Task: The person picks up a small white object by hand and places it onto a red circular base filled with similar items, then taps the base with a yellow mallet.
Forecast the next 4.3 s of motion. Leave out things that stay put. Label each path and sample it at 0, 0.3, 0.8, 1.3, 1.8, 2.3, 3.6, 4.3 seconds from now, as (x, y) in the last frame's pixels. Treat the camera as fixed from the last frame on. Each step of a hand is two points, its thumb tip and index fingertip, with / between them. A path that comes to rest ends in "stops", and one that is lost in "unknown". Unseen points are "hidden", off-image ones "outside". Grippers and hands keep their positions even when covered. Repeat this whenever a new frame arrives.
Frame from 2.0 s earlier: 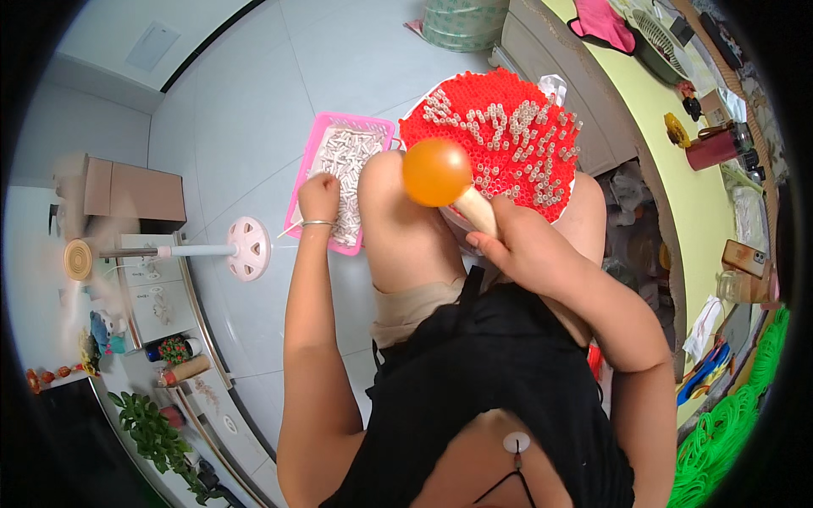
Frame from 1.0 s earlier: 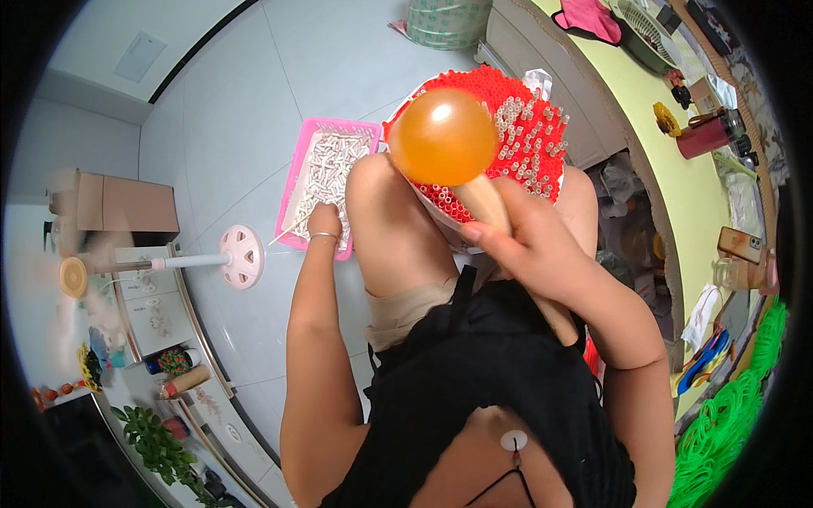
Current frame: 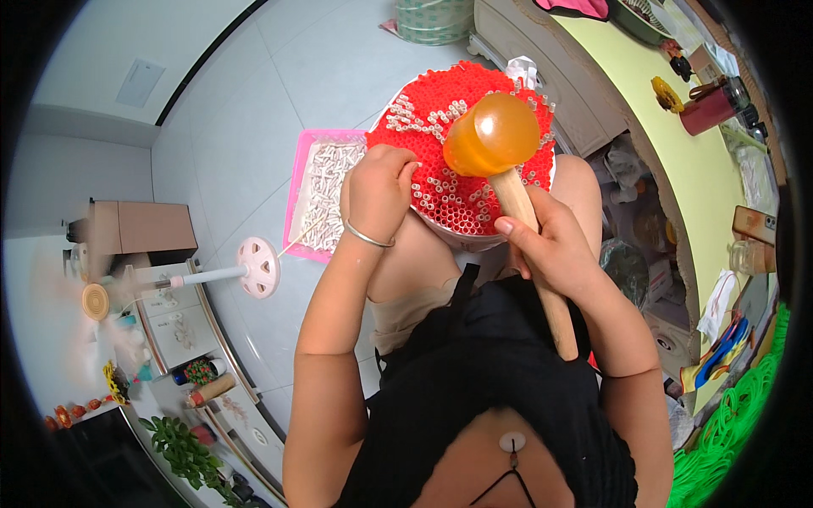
yellow mallet with wooden handle: (506, 184) (501, 180) (433, 172) (490, 160) (522, 153) (513, 166) (511, 169) (507, 176)
small white paper tube: hidden hidden hidden hidden (421, 141) (436, 140) (409, 154) (425, 150)
left hand: (410, 164)/(407, 158) (413, 167)/(414, 159) (327, 198)/(321, 195) (336, 217)/(337, 216) (424, 147)/(421, 139) (432, 145)/(432, 135) (406, 156)/(405, 146) (427, 154)/(421, 149)
right hand: (496, 221)/(500, 216) (492, 219)/(496, 214) (452, 211)/(476, 197) (483, 202)/(492, 193) (512, 185)/(514, 183) (503, 202)/(507, 195) (501, 204)/(508, 202) (497, 212)/(502, 208)

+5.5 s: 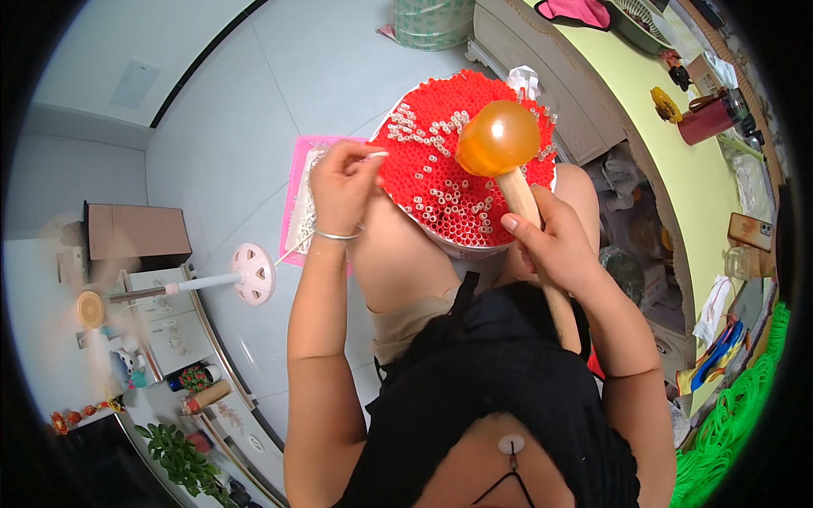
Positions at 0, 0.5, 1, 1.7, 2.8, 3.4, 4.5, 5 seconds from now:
yellow mallet with wooden handle: (513, 184) (508, 185) (422, 166) (502, 184) (495, 185) (490, 189) (496, 191) (506, 196)
small white paper tube: (377, 155) (405, 158) hidden hidden hidden hidden hidden hidden
left hand: (377, 155)/(376, 155) (405, 161)/(401, 159) (330, 190)/(328, 190) (339, 217)/(337, 218) (405, 182)/(403, 181) (404, 182)/(399, 182) (337, 218)/(336, 219) (395, 190)/(394, 187)
right hand: (503, 217)/(510, 215) (500, 221)/(505, 218) (436, 211)/(462, 192) (492, 220)/(497, 214) (489, 223)/(490, 222) (483, 226)/(487, 223) (490, 235)/(497, 217) (498, 235)/(499, 223)

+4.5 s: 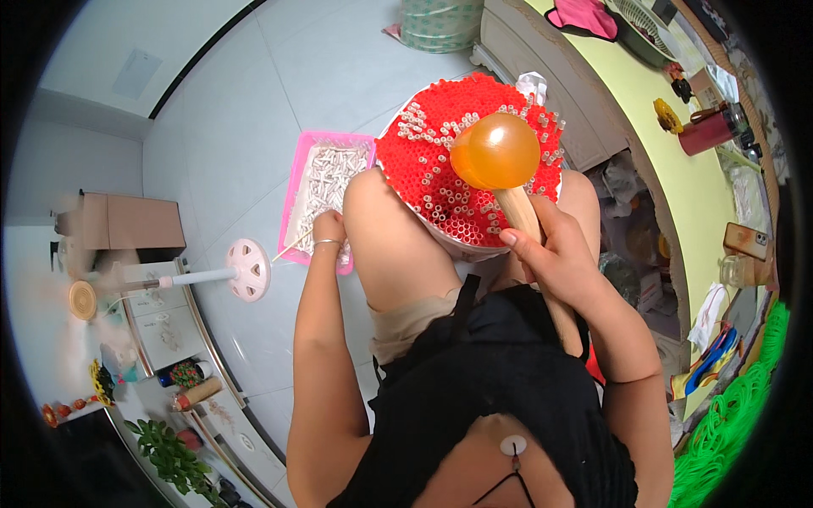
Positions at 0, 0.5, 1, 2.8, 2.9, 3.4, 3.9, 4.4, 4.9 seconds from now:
yellow mallet with wooden handle: (509, 192) (518, 198) (512, 201) (434, 188) (451, 180) (501, 196) (443, 193) (458, 194) (508, 201)
small white paper tube: hidden hidden hidden hidden (325, 189) (408, 191) hidden hidden hidden
left hand: (339, 215)/(338, 216) (407, 187)/(406, 184) (417, 186)/(414, 185) (328, 213)/(327, 213) (328, 194)/(329, 191) (404, 192)/(404, 188) (337, 184)/(334, 177) (348, 229)/(344, 225) (393, 206)/(390, 197)
right hand: (502, 235)/(508, 218) (510, 235)/(510, 224) (507, 237)/(510, 230) (460, 227)/(478, 210) (466, 230)/(485, 216) (496, 235)/(503, 230) (453, 247)/(470, 226) (460, 238)/(477, 217) (503, 239)/(508, 233)

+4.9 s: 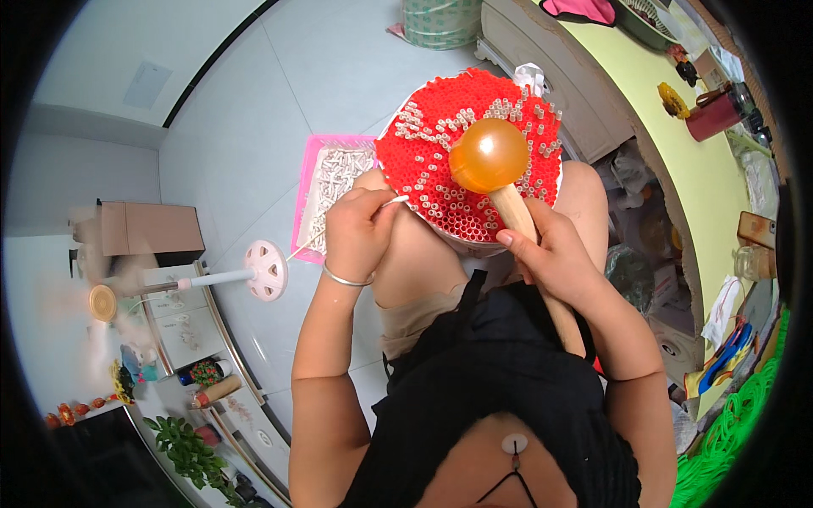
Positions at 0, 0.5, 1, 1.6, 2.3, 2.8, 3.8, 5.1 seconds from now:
yellow mallet with wooden handle: (504, 196) (501, 201) (472, 200) (467, 175) (417, 219) (420, 188) hidden (390, 198)
left hand: (393, 205)/(390, 196) (407, 198)/(400, 202) (389, 197)/(386, 192) (393, 196)/(394, 192) (357, 199)/(351, 189) (363, 232)/(359, 230) (336, 210)/(335, 209) (349, 197)/(337, 182)
right hand: (499, 234)/(506, 227) (495, 241)/(504, 231) (472, 245)/(485, 231) (463, 219)/(480, 206) (443, 256)/(460, 230) (441, 239)/(464, 216) unknown

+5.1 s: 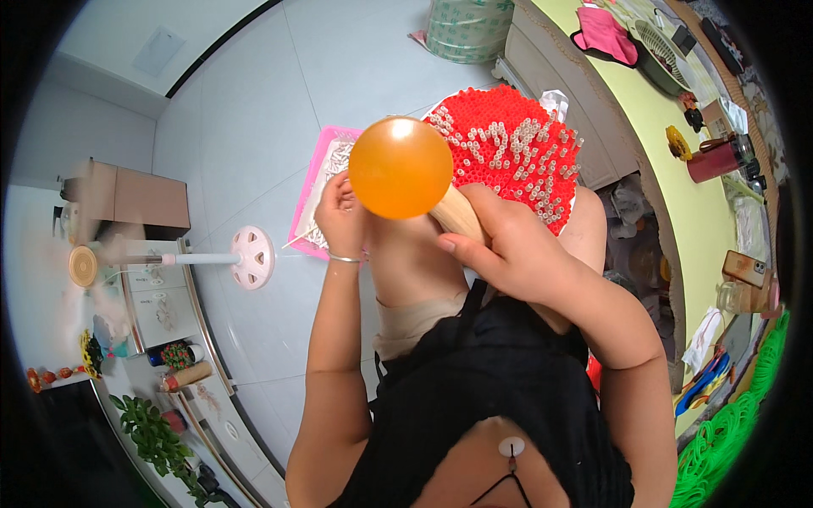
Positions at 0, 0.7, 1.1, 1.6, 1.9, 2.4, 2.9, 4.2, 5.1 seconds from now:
yellow mallet with wooden handle: (429, 192) (533, 170) (537, 185) (528, 188) (484, 168) (495, 171) (530, 187) (493, 154) (529, 188)
left hand: (365, 189)/(355, 172) (356, 217)/(356, 219) (422, 162)/(418, 155) (439, 166)/(440, 156) (361, 160)/(355, 153) (350, 212)/(349, 214) (414, 158)/(415, 151) (352, 219)/(353, 216) (404, 150)/(406, 148)
right hand: (448, 236)/(468, 216) (521, 205)/(522, 204) (528, 214)/(526, 212) (518, 223)/(518, 219) (485, 215)/(497, 202) (492, 213)/(508, 199) (521, 220)/(524, 218) (490, 194)/(506, 183) (520, 223)/(520, 216)

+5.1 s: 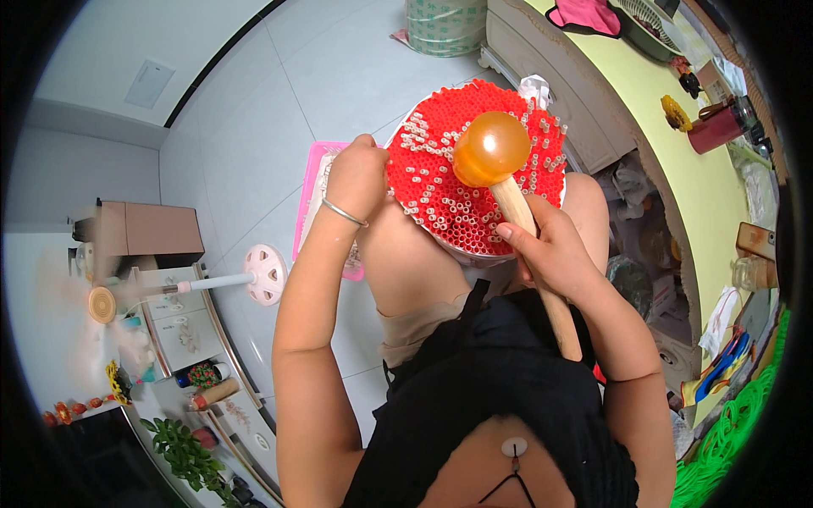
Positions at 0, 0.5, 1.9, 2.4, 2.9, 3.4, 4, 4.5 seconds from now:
yellow mallet with wooden handle: (506, 189) (416, 156) (441, 149) (374, 129) (380, 151) (399, 119) (523, 171) (541, 179)
left hand: (381, 164)/(383, 161) (347, 160)/(341, 152) (379, 150)/(381, 145) (352, 174)/(348, 156) (367, 228)/(364, 227) (354, 225)/(353, 223) (373, 152)/(375, 147) (358, 154)/(361, 147)
right hand: (497, 228)/(501, 219) (423, 201)/(443, 184) (441, 185)/(460, 182) (386, 170)/(412, 157) (394, 178)/(416, 165) (407, 158)/(433, 153) (515, 200)/(517, 202) (531, 206)/(530, 207)

